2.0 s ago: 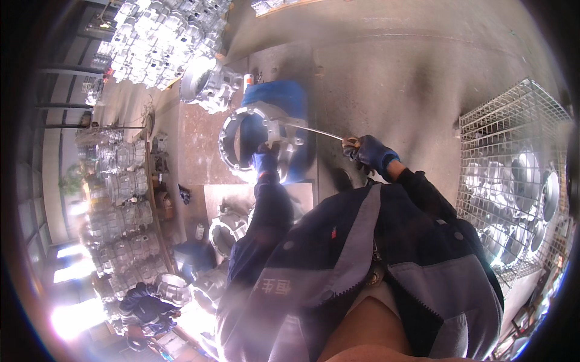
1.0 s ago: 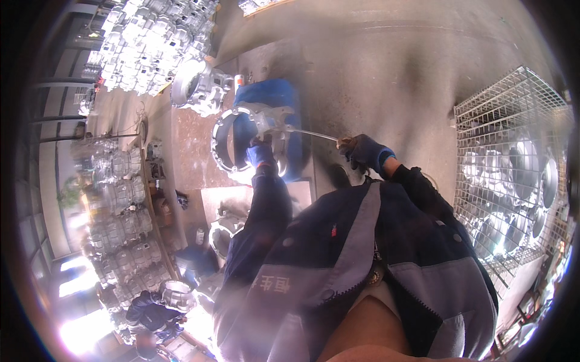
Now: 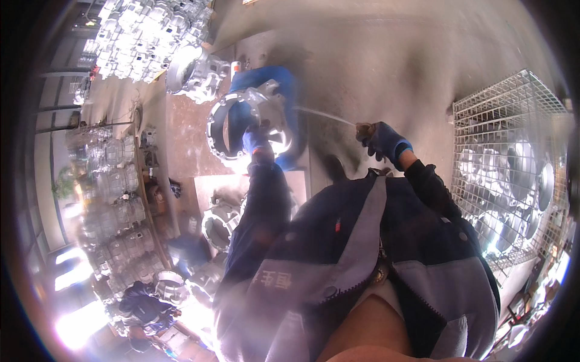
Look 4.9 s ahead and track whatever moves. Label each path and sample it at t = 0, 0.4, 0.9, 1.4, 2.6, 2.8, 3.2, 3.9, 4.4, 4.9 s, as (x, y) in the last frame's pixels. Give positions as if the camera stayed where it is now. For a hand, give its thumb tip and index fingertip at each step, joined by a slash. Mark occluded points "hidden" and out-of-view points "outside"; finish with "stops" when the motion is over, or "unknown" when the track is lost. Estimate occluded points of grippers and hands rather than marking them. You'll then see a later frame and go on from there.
air blow gun with long nozzle: (361, 128) (355, 135) (351, 132) (356, 143) (351, 137) (356, 129) (353, 141) (267, 98) (380, 118) (391, 93)
left hand: (267, 121)/(260, 127) (260, 134)/(251, 131) (263, 142)/(255, 147) (259, 112)/(254, 110) (269, 136)/(260, 136) (269, 120)/(261, 123) (230, 127)/(227, 122) (227, 171)/(230, 165) (206, 113)/(224, 101) (200, 125)/(209, 111)
right hand: (362, 147)/(355, 141) (358, 148)/(352, 146) (360, 151)/(348, 138) (365, 147)/(358, 146) (348, 145)/(345, 145) (356, 146)/(349, 142) (357, 153)/(355, 147) (271, 107)/(282, 98) (377, 129)/(370, 130) (384, 103)/(380, 100)

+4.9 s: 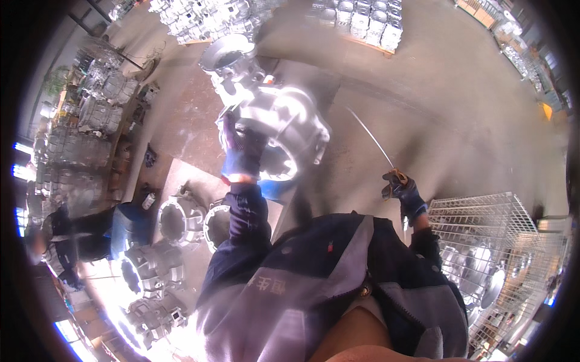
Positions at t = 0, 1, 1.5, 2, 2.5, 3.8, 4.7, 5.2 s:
air blow gun with long nozzle: (398, 175) (313, 162) (316, 171) (330, 189) (347, 184) (323, 164) (328, 154) (332, 136)
round aluminum housing casting: (275, 131) (248, 139) stops
left hand: (230, 116)/(243, 108) (218, 108)/(213, 96) (236, 113)/(221, 94) (235, 112)/(225, 100) (230, 105)/(223, 101) (225, 107)/(225, 103) (228, 104)/(229, 104) (235, 107)/(223, 104)
right hand: (389, 180)/(385, 176) (311, 165)/(306, 164) (313, 172)/(312, 173) (327, 193)/(325, 194) (337, 202)/(332, 190) (325, 177)/(320, 172) (320, 160)/(319, 159) (322, 144)/(321, 144)

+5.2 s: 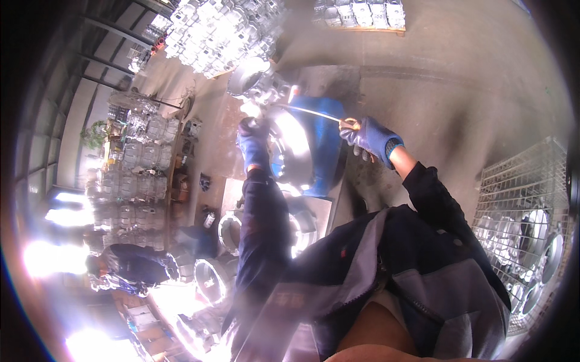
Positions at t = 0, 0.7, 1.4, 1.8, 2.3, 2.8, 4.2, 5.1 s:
air blow gun with long nozzle: (346, 123) (342, 117) (335, 118) (335, 120) (339, 126) (348, 130) (357, 156) (375, 194)
left hand: (263, 121)/(253, 121) (262, 125)/(252, 120) (261, 124)/(251, 119) (262, 124)/(252, 118) (261, 124)/(251, 120) (259, 124)/(248, 119) (257, 121)/(244, 115) (259, 119)/(243, 112)
right hand: (337, 132)/(340, 132) (339, 131)/(336, 128) (334, 127)/(332, 122) (332, 130)/(330, 126) (335, 129)/(335, 133) (341, 138)/(340, 142) (354, 162)/(354, 163) (380, 204)/(371, 196)

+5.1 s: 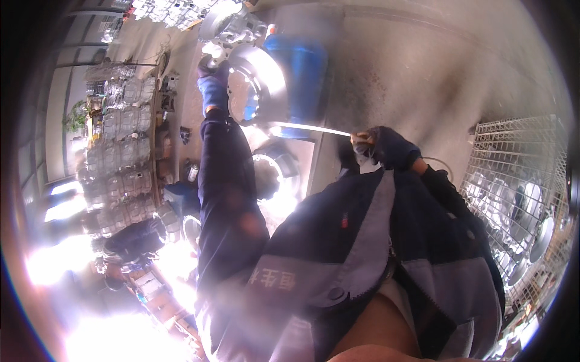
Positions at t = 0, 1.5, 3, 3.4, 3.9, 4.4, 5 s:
air blow gun with long nozzle: (359, 138) (334, 103) (324, 76) (324, 73) (325, 64) (325, 54) (329, 55)
left hand: (227, 62)/(211, 57) (212, 64)/(221, 64) (216, 62)/(223, 62) (216, 61)/(222, 63) (217, 63)/(225, 64) (234, 60)/(227, 61) (231, 62)/(223, 61)
right hand: (364, 149)/(354, 139) (334, 114)/(333, 108) (320, 86)/(319, 81) (321, 92)/(320, 82) (322, 77)/(319, 71) (314, 61)/(318, 64) (321, 57)/(321, 66)

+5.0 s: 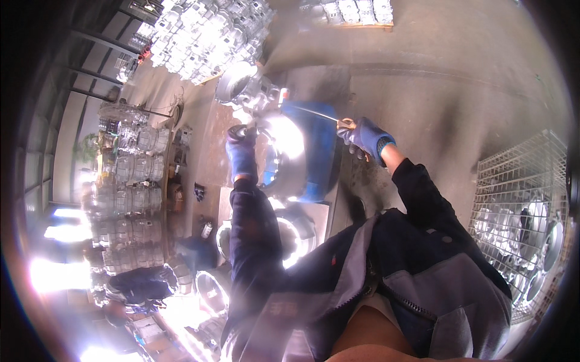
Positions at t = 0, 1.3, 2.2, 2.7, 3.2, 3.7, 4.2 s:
air blow gun with long nozzle: (343, 124) (340, 139) (342, 144) (350, 153) (368, 188) (352, 148) (362, 158)
left hand: (254, 129)/(246, 127) (249, 129)/(242, 127) (247, 129)/(240, 127) (247, 129)/(238, 128) (247, 128)/(235, 123) (255, 126)/(243, 125) (248, 126)/(243, 122)
right hand: (337, 126)/(337, 134) (339, 141)/(337, 147) (341, 148)/(338, 151) (348, 160)/(348, 163) (367, 197)/(365, 194) (351, 161)/(349, 158) (359, 163)/(356, 161)

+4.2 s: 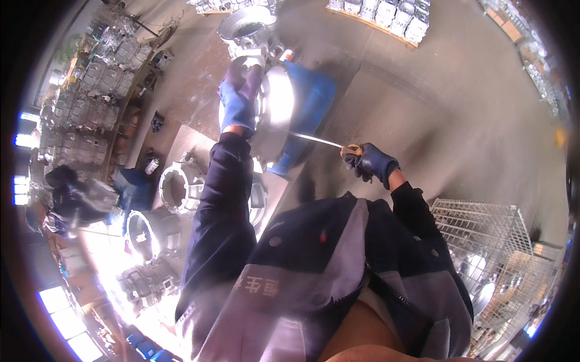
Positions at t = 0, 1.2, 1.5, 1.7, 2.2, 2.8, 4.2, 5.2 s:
air blow gun with long nozzle: (349, 150) (406, 112) (410, 115) (410, 124) (412, 103) (395, 63) (370, 136) (370, 131)
round aluminum housing casting: (261, 110) (266, 121) (274, 94) (261, 53) (244, 18) (242, 23) stops
round aluminum housing casting: (256, 199) (256, 199) (256, 199) (256, 199) (256, 199) (256, 199) (230, 198) (271, 108)
left hand: (255, 70)/(249, 63) (222, 113)/(243, 100) (258, 72)/(260, 67) (249, 38)/(253, 38) (258, 19)/(250, 17) (299, 63)/(295, 58) (234, 212)/(231, 208) (308, 120)/(301, 117)
right hand: (344, 154)/(341, 151) (401, 118)/(396, 113) (406, 117)/(402, 116) (407, 123)/(402, 123) (408, 109)/(401, 109) (387, 62)/(385, 67) (361, 140)/(359, 136) (365, 140)/(369, 139)

